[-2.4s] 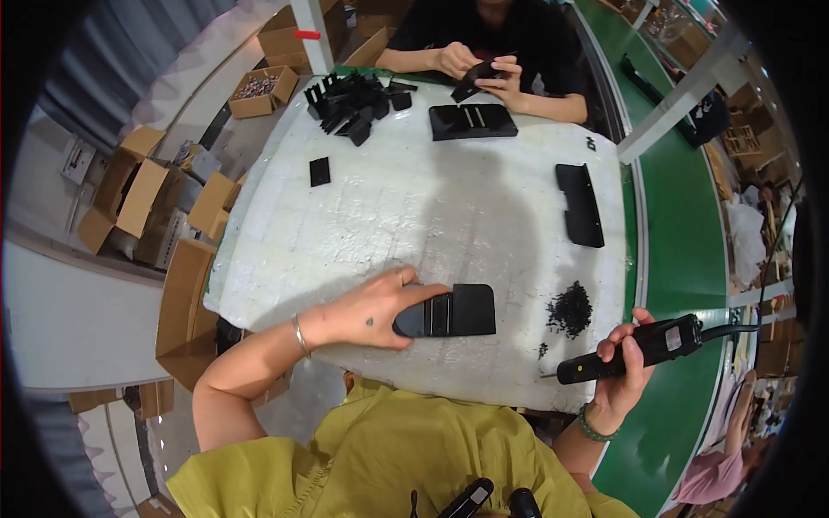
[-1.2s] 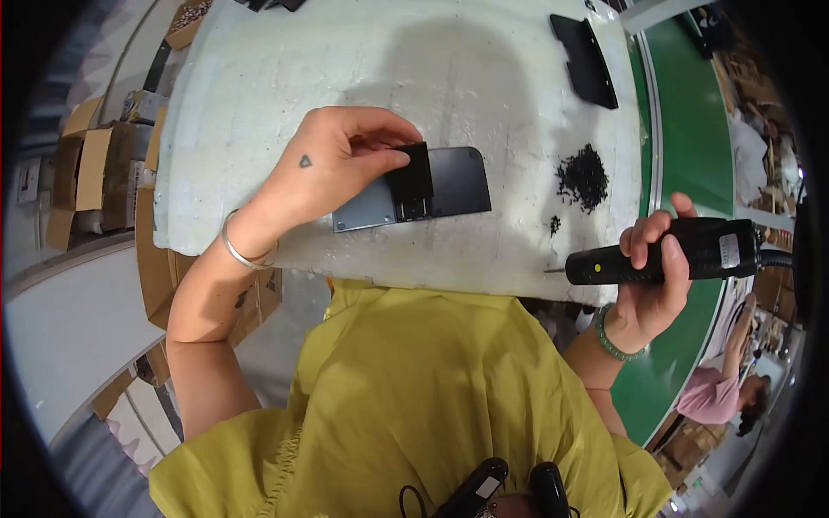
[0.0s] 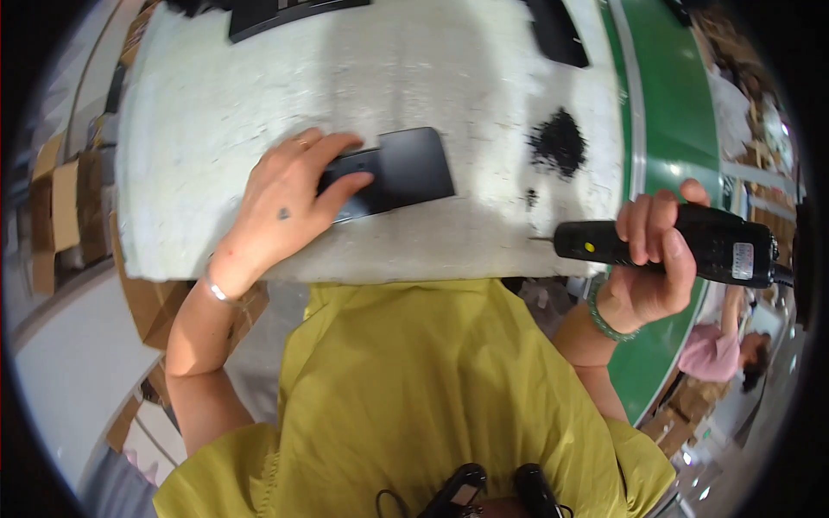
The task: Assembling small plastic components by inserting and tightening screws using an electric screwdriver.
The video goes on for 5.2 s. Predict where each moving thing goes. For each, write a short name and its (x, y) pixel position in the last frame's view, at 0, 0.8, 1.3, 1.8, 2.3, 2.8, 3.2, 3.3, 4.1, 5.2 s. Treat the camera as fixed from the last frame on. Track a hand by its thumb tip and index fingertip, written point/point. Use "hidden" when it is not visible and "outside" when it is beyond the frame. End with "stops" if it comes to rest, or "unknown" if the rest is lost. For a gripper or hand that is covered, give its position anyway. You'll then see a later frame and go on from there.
black electric screwdriver: (667, 242) (670, 208) (695, 278) (677, 309) (614, 255) (553, 259) (579, 268) (673, 237) (694, 245) (690, 294)
large black notched plastic plate: (378, 176) (441, 206) (435, 200) (435, 200) (433, 205) (434, 209) (436, 210) (422, 196) (368, 153) (368, 153)
small black rectangular plastic cover: (356, 177) (441, 200) (439, 201) (436, 201) (434, 201) (435, 206) (433, 197) (407, 191) (366, 148) (366, 148)
tiny black screw: hidden (551, 171) (560, 192) (520, 206) hidden hidden hidden hidden hidden hidden
tiny black screw: hidden hidden hidden hidden hidden hidden hidden hidden (582, 179) (545, 193)
left hand: (351, 170)/(352, 136) (446, 170)/(447, 119) (523, 192)/(524, 185) (492, 217)/(512, 197) (440, 211)/(426, 159) (440, 206)/(434, 183) (437, 205)/(432, 179) (417, 196)/(415, 167) (526, 191)/(541, 167) (509, 194)/(524, 188)
right hand: (676, 241)/(686, 166) (668, 185)/(687, 154) (720, 307)/(768, 249) (693, 375)/(752, 336) (557, 259)/(619, 190) (469, 271)/(538, 223) (503, 266)/(554, 219) (641, 264)/(687, 203) (703, 241)/(726, 210) (709, 344)/(749, 309)

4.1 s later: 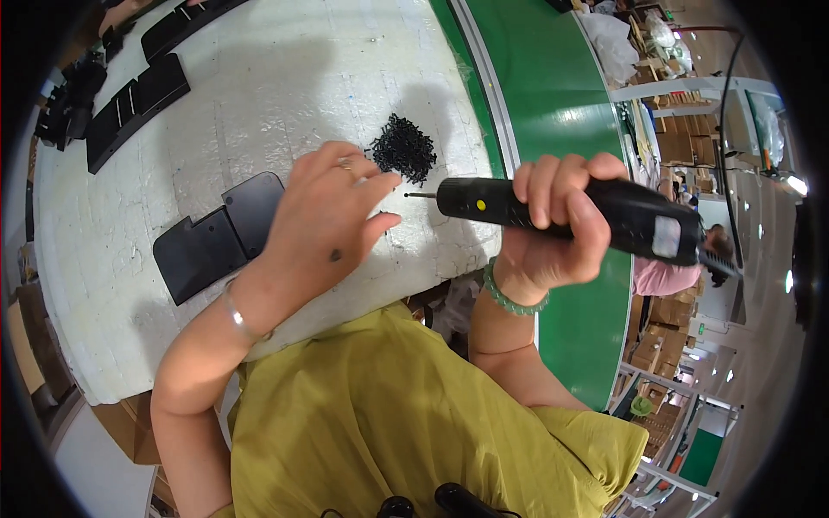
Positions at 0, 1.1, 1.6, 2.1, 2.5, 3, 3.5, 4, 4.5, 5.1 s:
black electric screwdriver: (570, 211) (564, 281) (524, 341) (361, 333) (300, 319) (257, 342) (261, 346) (246, 331) (234, 318) (508, 78)
large black notched plastic plate: (223, 240) (223, 240) (223, 240) (223, 240) (233, 232) (236, 226) (244, 221) (245, 221) (246, 220) (233, 236)
small black rectangular plastic cover: (219, 241) (219, 241) (219, 241) (219, 241) (226, 230) (229, 227) hidden hidden hidden (222, 240)
tiny black screw: (407, 196) (356, 234) (314, 275) (175, 322) hidden hidden hidden hidden hidden hidden
left hand: (380, 219)/(384, 190) (354, 233)/(362, 223) (330, 270)/(334, 262) (221, 233)/(197, 170) (242, 241)/(225, 197) (245, 239)/(226, 203) (248, 238)/(232, 201) (250, 237)/(233, 198) (252, 234)/(235, 195) (233, 257)/(216, 215)
right hand: (582, 201)/(602, 155) (598, 339)/(651, 280) (499, 445)/(574, 421) (289, 411)/(283, 377) (226, 367)/(195, 320) (183, 375)/(166, 330) (196, 378)/(181, 359) (188, 374)/(170, 347) (173, 363)/(154, 310) (474, 57)/(488, 37)

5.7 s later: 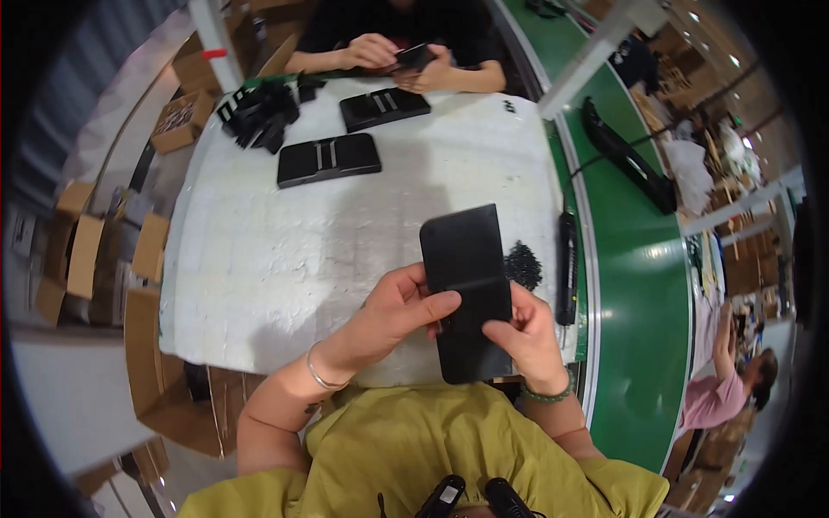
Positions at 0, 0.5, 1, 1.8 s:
large black notched plastic plate: (469, 293) (345, 285) (243, 272) (234, 281)
left hand: (450, 302)/(459, 283) (335, 335)/(336, 307) (227, 304)/(216, 292) (245, 298)/(228, 290)
right hand: (476, 327)/(477, 288) (365, 308)/(358, 279) (281, 202)/(281, 195) (231, 145)/(228, 123)

